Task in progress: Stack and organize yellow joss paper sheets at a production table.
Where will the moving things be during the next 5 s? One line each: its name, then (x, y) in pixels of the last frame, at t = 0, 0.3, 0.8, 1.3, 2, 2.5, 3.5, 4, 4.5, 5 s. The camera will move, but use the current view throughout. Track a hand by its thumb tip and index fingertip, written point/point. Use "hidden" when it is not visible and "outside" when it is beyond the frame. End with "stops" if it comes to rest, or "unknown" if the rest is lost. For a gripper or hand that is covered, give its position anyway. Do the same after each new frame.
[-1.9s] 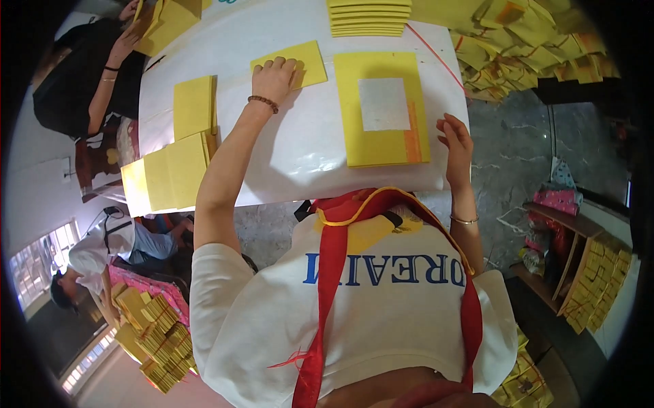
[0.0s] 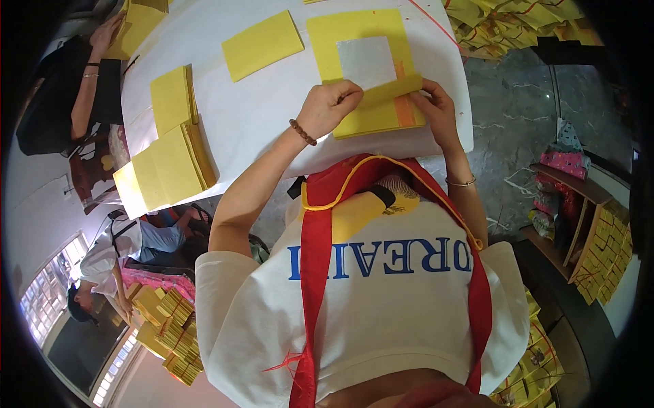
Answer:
bundle of yellow joss paper: (368, 67) (367, 65) (372, 82) (366, 80) (367, 81) (367, 84) (318, 26) (265, 44) stops
left hand: (358, 100)/(358, 96) (330, 100)/(344, 83) (335, 113)/(337, 105) (332, 89)/(322, 76) (383, 98)/(381, 68) (372, 99)/(373, 72) (301, 55)/(302, 33) (272, 64)/(272, 43) (276, 57)/(270, 47) (366, 130)/(370, 109)
right hand: (415, 96)/(412, 83) (419, 99)/(416, 83) (409, 114)/(408, 100) (403, 93)/(405, 73) (403, 94)/(404, 73) (359, 120)/(361, 82) (459, 81)/(458, 67) (442, 89)/(439, 79) (434, 90)/(432, 78) (416, 88)/(411, 78)

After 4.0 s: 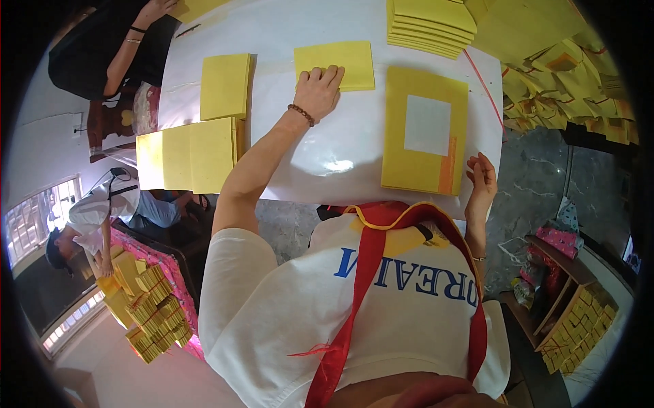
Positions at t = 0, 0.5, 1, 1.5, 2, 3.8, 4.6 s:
left hand: (336, 89)/(344, 69) (343, 84)/(339, 71) (408, 184)/(418, 167) (405, 183)/(414, 169) (412, 146)/(406, 140) (392, 160)/(408, 131) (382, 164)/(397, 154)
right hand: (479, 164)/(479, 154) (473, 163)/(473, 151) (459, 158)/(457, 147) (460, 154)/(456, 145) (467, 154)/(460, 143) (453, 156)/(453, 148) (447, 174)/(446, 163)

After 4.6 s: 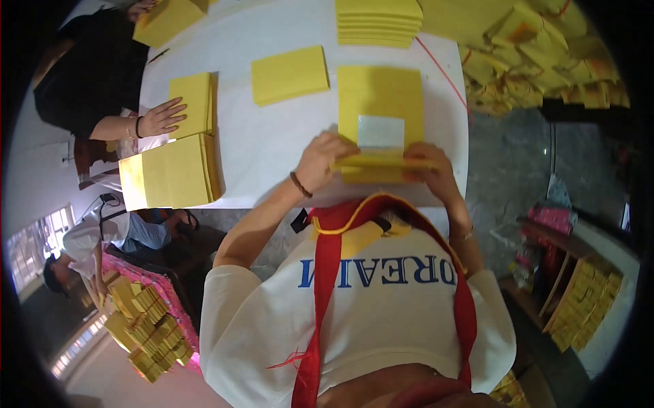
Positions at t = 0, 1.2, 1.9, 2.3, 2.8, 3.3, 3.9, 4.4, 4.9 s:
bundle of yellow joss paper: (381, 131) (382, 124) (382, 125) (383, 123) (382, 125) (310, 65) (293, 75) stops
left hand: (345, 163)/(358, 152) (354, 131)/(336, 103) (399, 147)/(407, 120) (389, 145)/(397, 120) (374, 156)/(383, 137) (301, 90)/(307, 68) (293, 98)/(297, 77) (292, 98)/(293, 76) (363, 160)/(374, 141)
right hand: (412, 166)/(410, 154) (413, 142)/(413, 135) (411, 141)/(412, 133) (383, 155)/(386, 126) (393, 147)/(396, 122) (454, 153)/(453, 144) (437, 153)/(434, 144) (439, 149)/(438, 139) (422, 150)/(423, 137)

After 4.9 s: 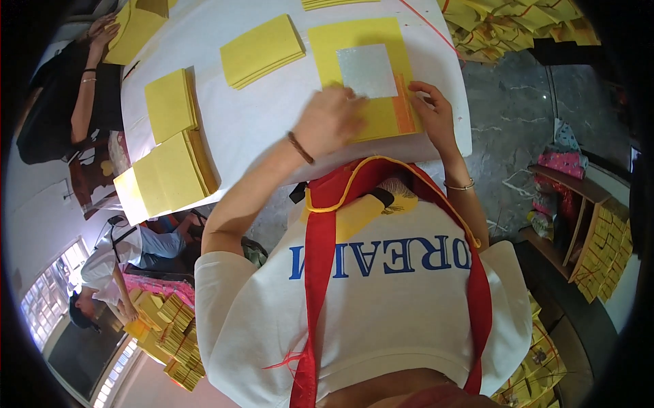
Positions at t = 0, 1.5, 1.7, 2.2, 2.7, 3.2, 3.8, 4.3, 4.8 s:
left hand: (352, 117)/(359, 95) (372, 141)/(376, 121) (375, 132)/(377, 123) (371, 118)/(370, 115) (368, 116)/(372, 110) (374, 141)/(384, 124) (369, 127)/(380, 119) (354, 137)/(370, 116) (334, 108)/(346, 98)
right hand: (414, 97)/(413, 84) (416, 112)/(411, 102) (420, 107)/(411, 103) (425, 102)/(411, 99) (417, 110)/(412, 99) (418, 112)/(412, 99) (417, 120)/(415, 96) (407, 116)/(401, 95) (404, 104)/(407, 73)

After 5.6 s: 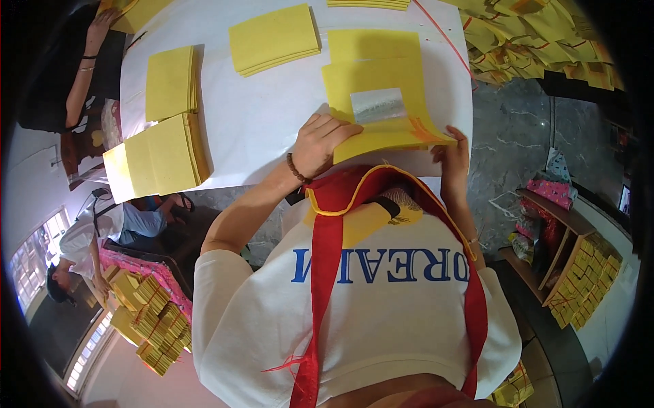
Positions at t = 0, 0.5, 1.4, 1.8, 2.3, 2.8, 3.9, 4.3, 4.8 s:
bundle of yellow joss paper: (379, 108) (419, 80) (415, 78) (429, 64) (400, 84) (379, 108) (377, 88) stops
left hand: (351, 145)/(359, 130) (362, 84)/(305, 16) (360, 83)/(353, 41) (339, 72)/(340, 38) (357, 106)/(380, 94) (343, 131)/(351, 122) (345, 94)/(334, 82) (352, 94)/(345, 65) (394, 113)/(394, 85)
right hand: (442, 140)/(439, 127) (446, 140)/(452, 114) (444, 128)/(449, 111) (459, 107)/(459, 94) (433, 121)/(424, 106) (415, 146)/(411, 130) (410, 95)/(415, 86) stops

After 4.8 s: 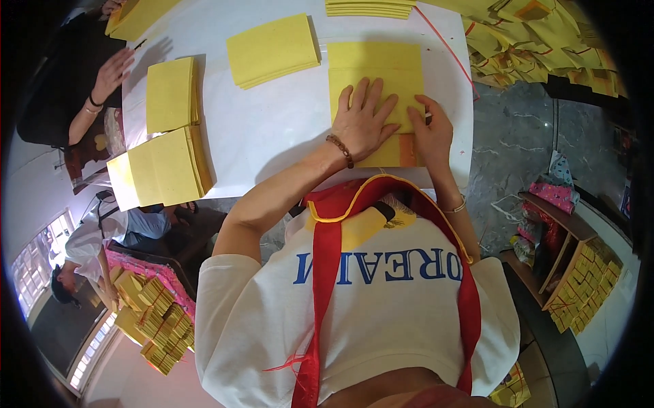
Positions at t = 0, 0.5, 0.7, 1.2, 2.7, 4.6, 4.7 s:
bundle of yellow joss paper: (377, 102) (376, 102) (376, 101) (380, 101) (276, 44) hidden hidden
left hand: (395, 126)/(395, 98) (395, 127)/(392, 98) (390, 121)/(392, 94) (382, 133)/(393, 110) (292, 71)/(279, 43) (371, 126)/(377, 123) (372, 137)/(380, 131)
right hand: (409, 111)/(420, 96) (402, 120)/(423, 97) (406, 121)/(423, 97) (418, 120)/(426, 99) (425, 128)/(428, 106) (417, 133)/(415, 113) (417, 134)/(416, 114)

